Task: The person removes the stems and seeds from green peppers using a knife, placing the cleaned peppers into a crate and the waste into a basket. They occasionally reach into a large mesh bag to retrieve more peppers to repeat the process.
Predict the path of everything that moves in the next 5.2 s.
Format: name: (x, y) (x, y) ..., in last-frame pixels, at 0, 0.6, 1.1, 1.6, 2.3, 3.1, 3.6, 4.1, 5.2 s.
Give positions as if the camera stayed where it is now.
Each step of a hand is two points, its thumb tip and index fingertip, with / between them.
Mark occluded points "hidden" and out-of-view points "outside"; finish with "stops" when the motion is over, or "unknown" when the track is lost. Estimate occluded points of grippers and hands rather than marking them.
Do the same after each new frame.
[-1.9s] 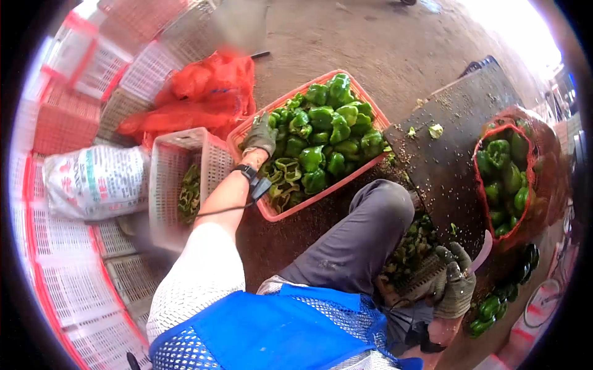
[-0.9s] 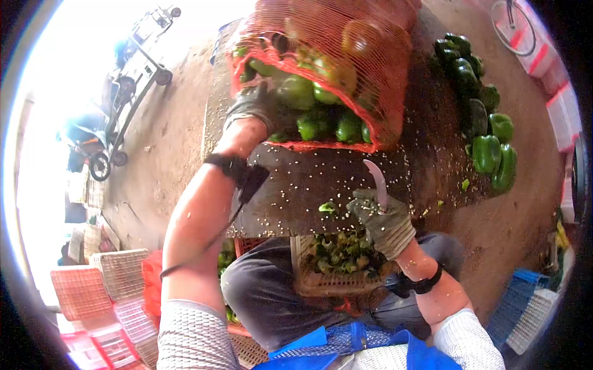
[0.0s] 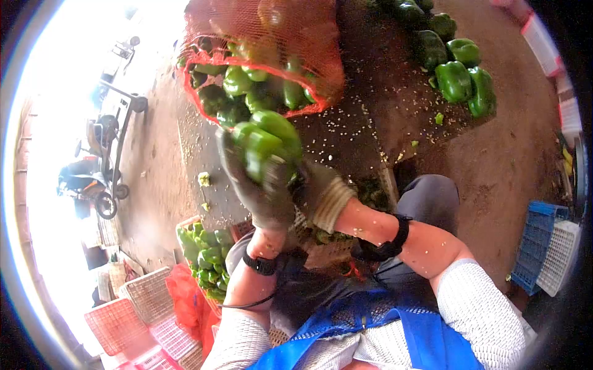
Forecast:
curved knife: (312, 141) (302, 145) (311, 138) (312, 128) (308, 158) (261, 228) (227, 280) (212, 248) (318, 165)
green pepper: (267, 144) (295, 163) (316, 179) (320, 163) (330, 203) (376, 233) (212, 291) (216, 282) hidden
green pepper half: hidden hidden (279, 183) (281, 175) (284, 165) stops
left hand: (276, 156)/(224, 134) (297, 174)/(276, 143) (247, 169)/(278, 146) (283, 192)/(271, 158) (309, 225)/(319, 206) (309, 295)/(292, 284) (202, 306)/(192, 306) (208, 280)/(197, 282) (231, 188)/(230, 178)
right hand: (283, 194)/(275, 176) (287, 190)/(289, 142) (296, 185)/(291, 168) (304, 160)/(301, 161) (304, 194)/(302, 187) (374, 205)/(363, 188) (235, 297)/(243, 276) (217, 265)/(231, 253) (302, 199)/(303, 192)

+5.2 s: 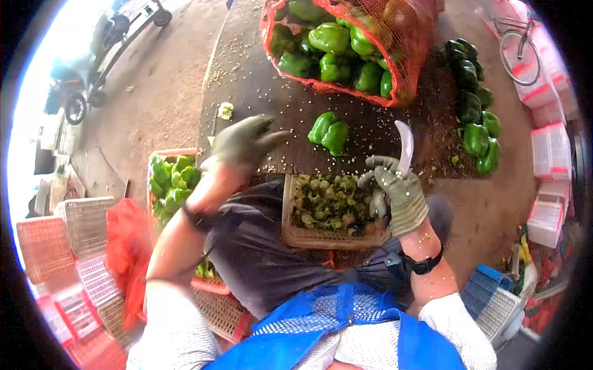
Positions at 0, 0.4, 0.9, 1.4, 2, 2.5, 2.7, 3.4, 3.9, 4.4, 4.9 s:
curved knife: (405, 146) (442, 154) (429, 130) (371, 118) (444, 109) (392, 122) (383, 124) (398, 117) (415, 112) (391, 158) (324, 253)
green pepper half: (329, 133) (349, 140) (345, 149) (340, 160) (402, 144) (366, 131) (367, 140) (380, 140) (390, 133) (421, 212) (170, 264)
left hand: (279, 128)/(277, 119) (354, 153)/(356, 139) (402, 203)/(418, 146) (309, 115)/(342, 129) (421, 157)/(417, 123) (369, 155)/(366, 137) (365, 160)/(364, 150) (379, 141)/(382, 134) (371, 124)/(371, 119) (390, 245)/(422, 233) (155, 271)/(165, 253)
right hand: (379, 169)/(371, 164) (418, 166)/(414, 157) (402, 182)/(402, 158) (342, 155)/(343, 135) (424, 133)/(411, 114) (373, 153)/(373, 119) (364, 159)/(368, 119) (386, 151)/(378, 112) (399, 131)/(384, 113) (434, 210)/(414, 191) (315, 286)/(305, 242)

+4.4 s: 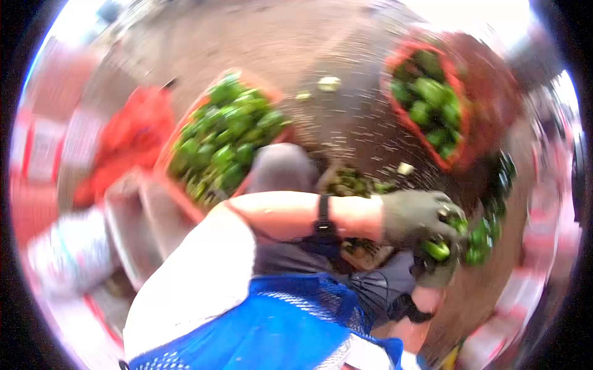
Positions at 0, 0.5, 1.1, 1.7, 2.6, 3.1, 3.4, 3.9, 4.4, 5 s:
curved knife: (451, 187) (423, 207) (397, 173) (445, 192) (438, 183) (432, 174) (421, 164) (411, 169) (444, 180) (436, 189)
green pepper half: (445, 237) (194, 167) (213, 151) hidden hidden hidden hidden hidden hidden hidden
green pepper: (401, 94) (401, 94) (401, 94) (401, 94) (398, 106) (403, 150) (404, 155) (411, 117) (414, 167) (411, 186)
left hand: (430, 240)/(456, 238) (177, 162)/(198, 153) (231, 146)/(213, 139) (339, 121)/(341, 90) (429, 114)/(421, 105) (428, 161)/(424, 135) (423, 179)/(433, 141) (429, 99)/(450, 118) (437, 186)/(427, 156) (430, 202)/(430, 178)
right hand: (447, 246)/(437, 227) (404, 230)/(386, 204) (372, 184)/(368, 179) (427, 198)/(419, 192) (427, 192)/(427, 185) (422, 180)/(424, 167) (415, 170)/(410, 160) (402, 181)/(405, 170) (426, 187)/(437, 174) (420, 199)/(438, 178)

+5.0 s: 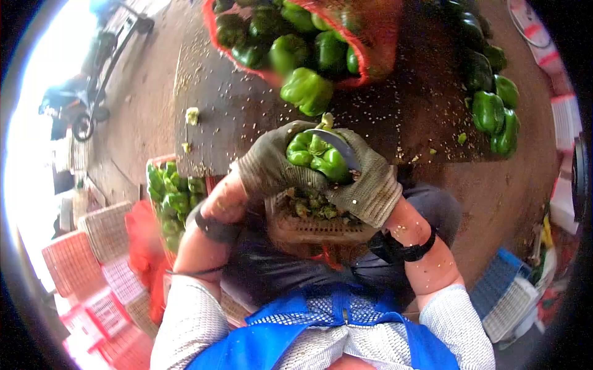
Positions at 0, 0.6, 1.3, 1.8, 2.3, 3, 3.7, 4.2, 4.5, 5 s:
curved knife: (338, 146) (369, 105) (225, 249) (231, 248) (217, 190) (388, 136) (383, 138) (339, 124) (323, 134) (344, 149)
green pepper: (318, 155) (337, 138) (166, 233) (177, 249) hidden hidden hidden hidden hidden hidden
green pepper half: hidden (267, 117) (261, 123) (257, 128) (257, 128) (263, 125) (245, 123) (314, 145) (307, 146) (321, 181)
left hand: (327, 184)/(326, 132) (264, 104)/(263, 95) (181, 232)/(179, 198) (206, 245)/(191, 234) (213, 235)/(202, 223) (263, 121)/(263, 110) (255, 119)/(249, 111) (302, 175)/(307, 150) (300, 186)/(297, 165) (307, 213)/(319, 196)
right hand: (319, 183)/(329, 129) (337, 152)/(335, 143) (230, 276)/(223, 239) (231, 270)/(241, 241) (214, 226)/(221, 203) (356, 166)/(379, 116) (352, 168)/(355, 141) (314, 163)/(307, 152) (303, 174)/(308, 132) (324, 198)/(324, 144)

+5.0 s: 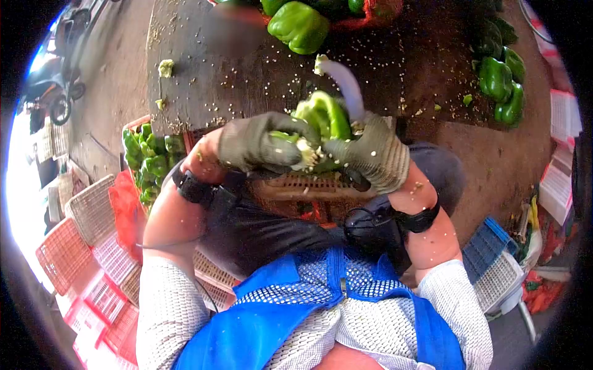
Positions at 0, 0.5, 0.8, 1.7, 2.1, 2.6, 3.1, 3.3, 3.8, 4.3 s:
curved knife: (348, 91) (379, 77) (254, 169) (202, 145) (334, 64) (414, 61) (368, 66) (340, 66) (328, 65) (288, 83)
green pepper half: (320, 129) (330, 107) (164, 239) hidden hidden hidden hidden hidden hidden hidden
green pepper: (298, 27) (298, 27) (298, 27) (298, 27) (298, 27) (296, 28) (324, 54) (317, 57) (330, 60) (266, 29)
left hand: (302, 169)/(316, 148) (328, 142)/(320, 115) (165, 229)/(162, 214) (168, 224)/(157, 223) (150, 129)/(137, 113) (309, 36)/(296, 5) (348, 88)/(289, 24) (343, 89)/(298, 18) (353, 88)/(317, 17) (215, 8)/(265, 9)
right hand: (324, 150)/(322, 85) (363, 119)/(359, 79) (239, 210)/(242, 155) (187, 190)/(198, 158) (292, 99)/(291, 89) (389, 91)/(380, 75) (346, 110)/(349, 62) (323, 101)/(324, 61) (352, 60)/(325, 49) (300, 118)/(296, 85)

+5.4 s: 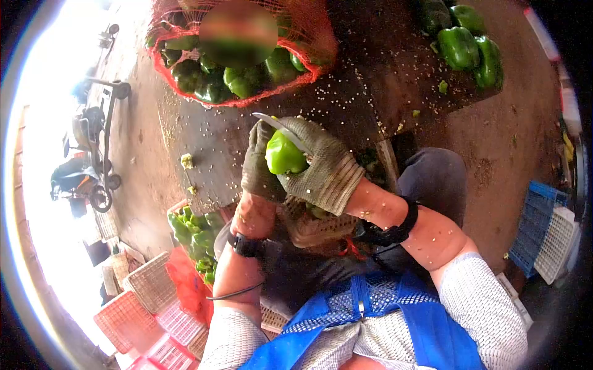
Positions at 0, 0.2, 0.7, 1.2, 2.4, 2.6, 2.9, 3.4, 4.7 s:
curved knife: (283, 131) (294, 114) hidden hidden hidden (270, 179) (263, 162) (328, 140) (276, 123)
green pepper: (286, 153) (285, 150) (292, 162) (260, 235) (222, 209) (262, 216) (252, 212) (329, 168) (264, 162)
green pepper half: hidden (263, 126) (157, 208) (212, 302) hidden hidden hidden hidden hidden
left hand: (257, 126)/(280, 121) (246, 124)/(274, 117) (141, 224)/(151, 203) (211, 295)/(208, 300) (216, 278)/(212, 280) (198, 283)/(195, 286) (202, 251)/(193, 237) (318, 166)/(332, 167) (247, 154)/(287, 153)
right hand: (281, 168)/(281, 127) (276, 171)/(272, 105) (273, 195)/(275, 135) (245, 239)/(247, 185) (227, 236)/(245, 201) (257, 222)/(269, 188) (248, 232)/(257, 145) (314, 196)/(308, 136) (268, 187)/(256, 115)

